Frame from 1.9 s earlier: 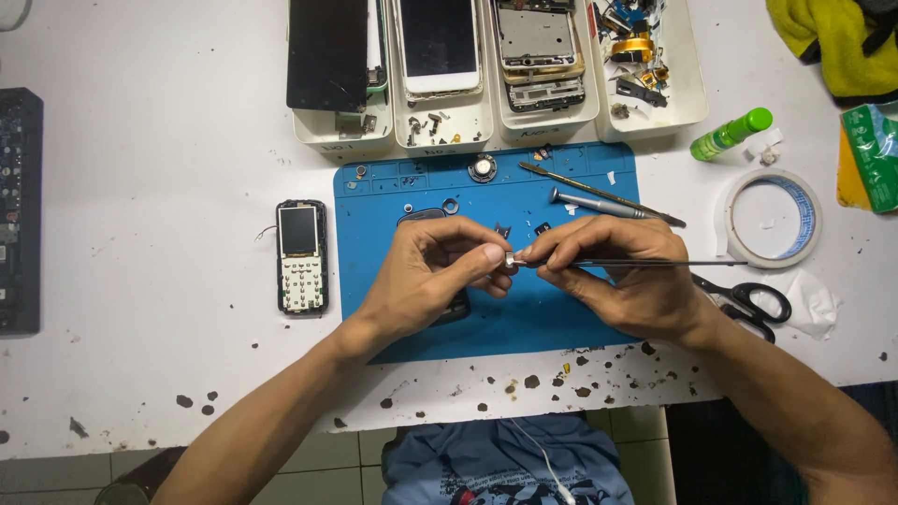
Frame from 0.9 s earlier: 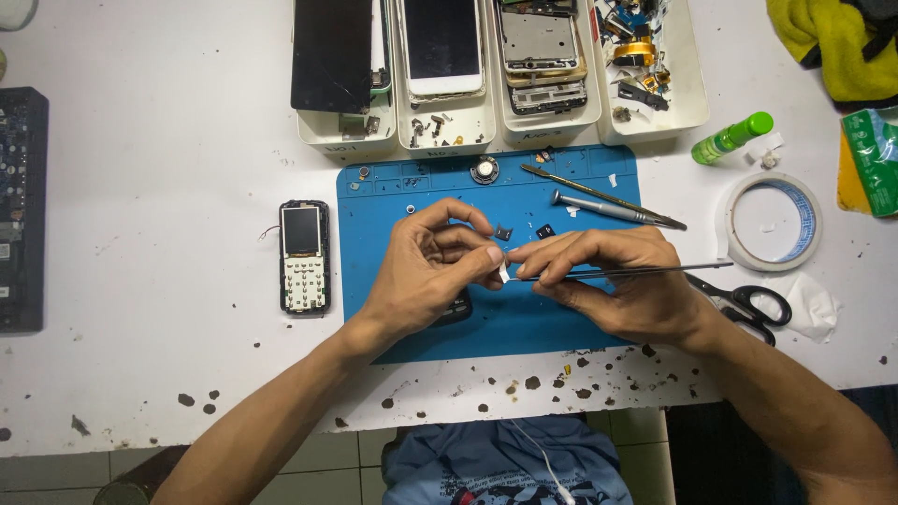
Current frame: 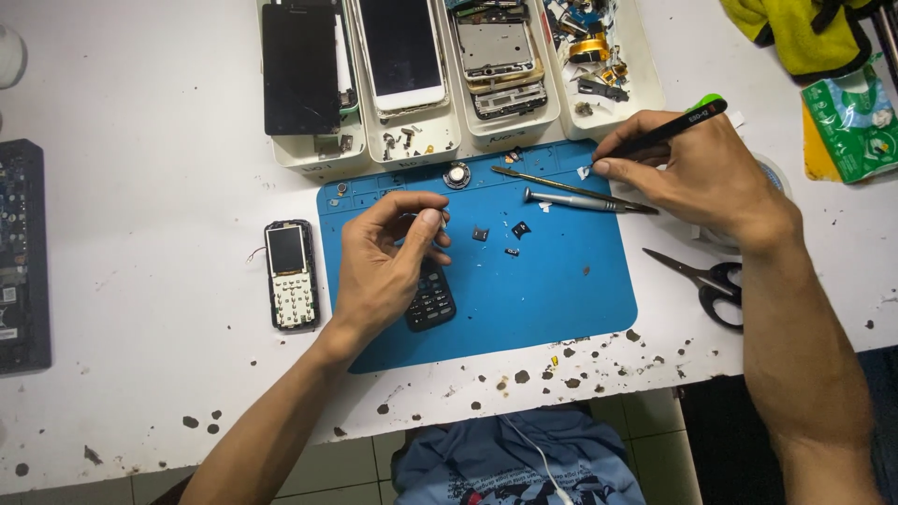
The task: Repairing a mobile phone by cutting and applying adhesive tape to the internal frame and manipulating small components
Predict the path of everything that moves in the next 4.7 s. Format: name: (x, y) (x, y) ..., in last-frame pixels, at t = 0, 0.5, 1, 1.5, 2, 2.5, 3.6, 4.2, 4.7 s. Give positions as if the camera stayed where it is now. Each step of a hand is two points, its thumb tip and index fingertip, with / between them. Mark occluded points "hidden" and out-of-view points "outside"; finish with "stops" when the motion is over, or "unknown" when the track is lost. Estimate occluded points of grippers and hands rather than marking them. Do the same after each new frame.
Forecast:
black tweezers: (659, 136) (664, 111) (662, 107) (661, 104) (655, 103) (533, 280) stops
tiny black keypad piece: (443, 216) (446, 218) (448, 219) (447, 220) (444, 217) (427, 207) (476, 254) (479, 273) (452, 307)
left hand: (438, 215)/(450, 204) (440, 218)/(451, 208) (441, 218)/(453, 210) (440, 218)/(452, 210) (437, 216)/(449, 207) (425, 209)/(423, 190) (475, 259)/(462, 217) (475, 276)/(474, 230) (444, 308)/(437, 259)
right hand: (599, 171)/(597, 153) (608, 143)/(602, 141) (602, 147)/(600, 143) (603, 137)/(601, 139) (598, 149)/(597, 142) (564, 303)/(542, 276) (488, 261)/(470, 248) (487, 267)/(475, 266) (464, 296)/(453, 301)

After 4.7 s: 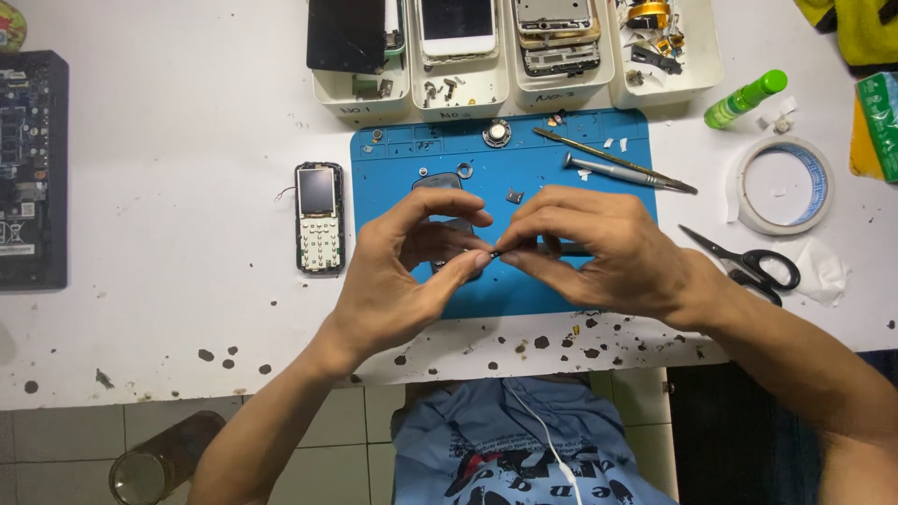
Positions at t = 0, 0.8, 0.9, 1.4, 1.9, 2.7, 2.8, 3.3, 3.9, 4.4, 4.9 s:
tiny black keypad piece: (495, 254) (472, 269) (472, 267) (472, 267) hidden hidden hidden hidden hidden hidden hidden
left hand: (485, 255)/(485, 202) (454, 290)/(452, 269) (454, 290)/(452, 268) (440, 291)/(466, 267) (440, 287)/(466, 262) (451, 289)/(446, 269) (448, 288)/(446, 270) (440, 282)/(442, 274) (442, 295)/(442, 272) (447, 300)/(445, 266) (446, 299)/(439, 272)
right hand: (507, 245)/(498, 247) (481, 275)/(479, 263) (481, 274)/(479, 262) (482, 275)/(475, 259) (492, 283)/(474, 267) (491, 282)/(468, 265) (490, 279)/(469, 265) (492, 286)/(470, 264) (482, 290)/(472, 270) (486, 295)/(471, 270) (489, 297)/(480, 266)

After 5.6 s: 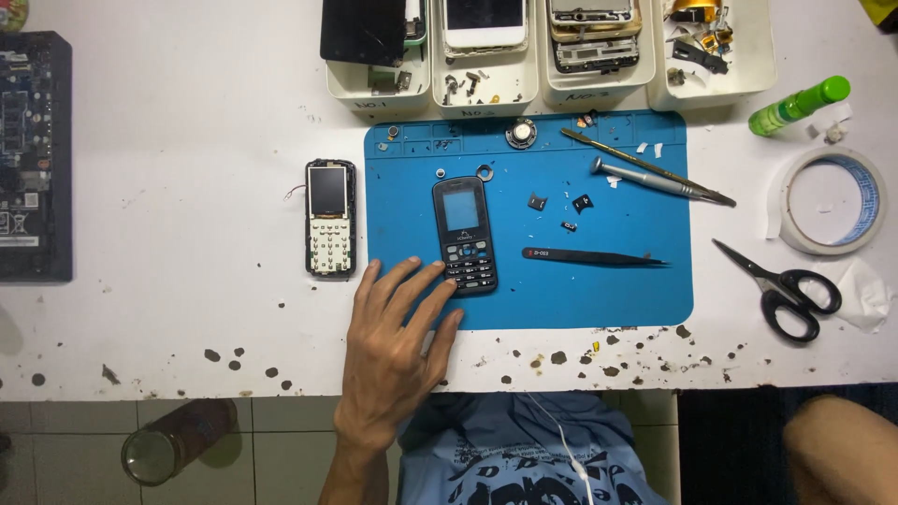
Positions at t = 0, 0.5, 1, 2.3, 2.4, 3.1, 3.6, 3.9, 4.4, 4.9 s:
black phone front cover with keypad: (464, 236) (464, 236) (464, 236) (464, 236) (464, 236) (464, 236) (464, 236) (464, 236) (464, 236) (463, 259)
left hand: (460, 313)/(451, 283) (462, 310)/(453, 281) (465, 314)/(446, 263) (461, 309)/(456, 283) (458, 307)/(456, 283) (454, 297)/(462, 279) (441, 169)/(433, 166) (437, 186)/(449, 179) (436, 291)/(510, 248) (458, 245)/(456, 267)

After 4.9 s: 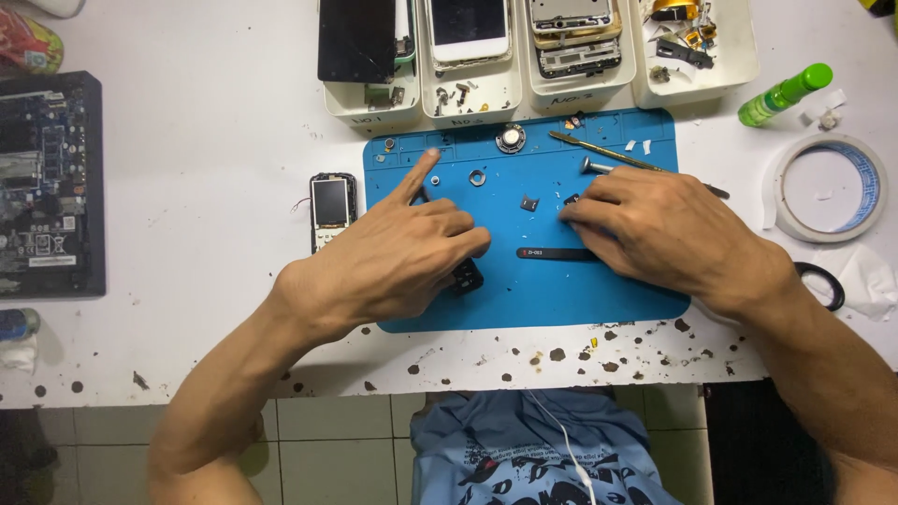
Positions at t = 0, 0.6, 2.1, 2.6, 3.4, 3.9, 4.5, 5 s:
black phone front cover with keypad: (457, 260) (496, 264) (464, 247) (447, 233) (408, 235) stops
white adhesive tape roll: (826, 189) (826, 189) (826, 189) (826, 189) (817, 198) (542, 270) (528, 287) (514, 283)
left hand: (450, 246)/(448, 267) (508, 249)/(508, 230) (471, 244)/(481, 216) (484, 293)/(491, 232) (491, 290)/(492, 225) (529, 274)/(539, 216) (507, 235)/(525, 232) (496, 224)/(509, 217)
right hand: (576, 233)/(561, 211) (537, 254)/(518, 239) (706, 135)/(707, 88) (832, 161)/(841, 114) (879, 261)/(859, 229) (567, 234)/(539, 235) (590, 211)/(569, 208) (574, 240)/(566, 235)

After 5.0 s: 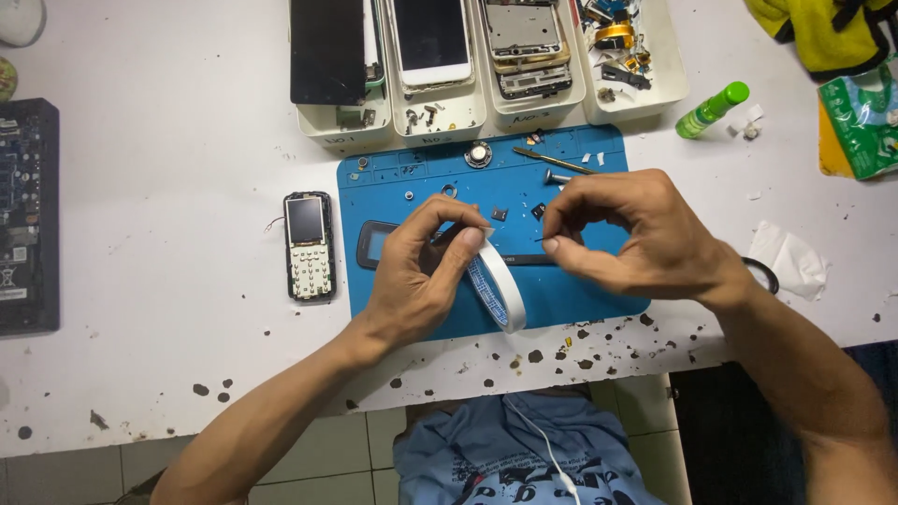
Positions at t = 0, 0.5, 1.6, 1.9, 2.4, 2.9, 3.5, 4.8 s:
white adhesive tape roll: (494, 283) (498, 287) (500, 286) (501, 287) (502, 287) (500, 290) (507, 302) (472, 291)
tiny black keypad piece: (540, 240) (493, 232) (493, 231) (494, 233) (494, 232) (493, 234) (500, 239) hidden
left hand: (473, 231)/(484, 224) (476, 232)/(482, 223) (481, 238)/(482, 226) (483, 240)/(484, 229) (483, 240)/(487, 229) (485, 242)/(490, 230) (490, 245)/(498, 235) (491, 281)/(495, 273)
right hand: (546, 242)/(538, 238) (502, 232)/(504, 225) (500, 239)/(505, 230) (500, 240)/(504, 228) (503, 240)/(507, 225) (502, 240)/(508, 219) (508, 243)/(515, 234) (481, 284)/(471, 260)

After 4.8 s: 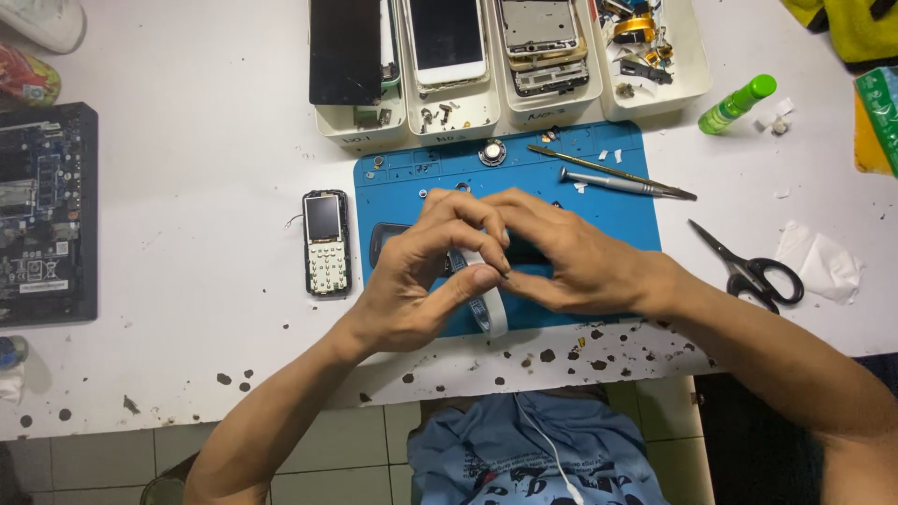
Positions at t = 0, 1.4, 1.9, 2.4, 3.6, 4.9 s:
white adhesive tape roll: (480, 288) (492, 208) (507, 211) (495, 213) (461, 230) (458, 232)
black-handled scissors: (747, 268) (747, 268) (747, 268) (745, 270) (566, 297) (555, 295)
left hand: (499, 277)/(503, 269) (488, 298)/(499, 279) (508, 297)/(517, 285) (501, 295)/(509, 280) (498, 297)/(506, 277) (492, 298)/(501, 281)
right hand: (491, 280)/(482, 256) (567, 233)/(540, 191) outside (744, 302)/(744, 246) (590, 316)/(537, 290) (589, 313)/(533, 291)

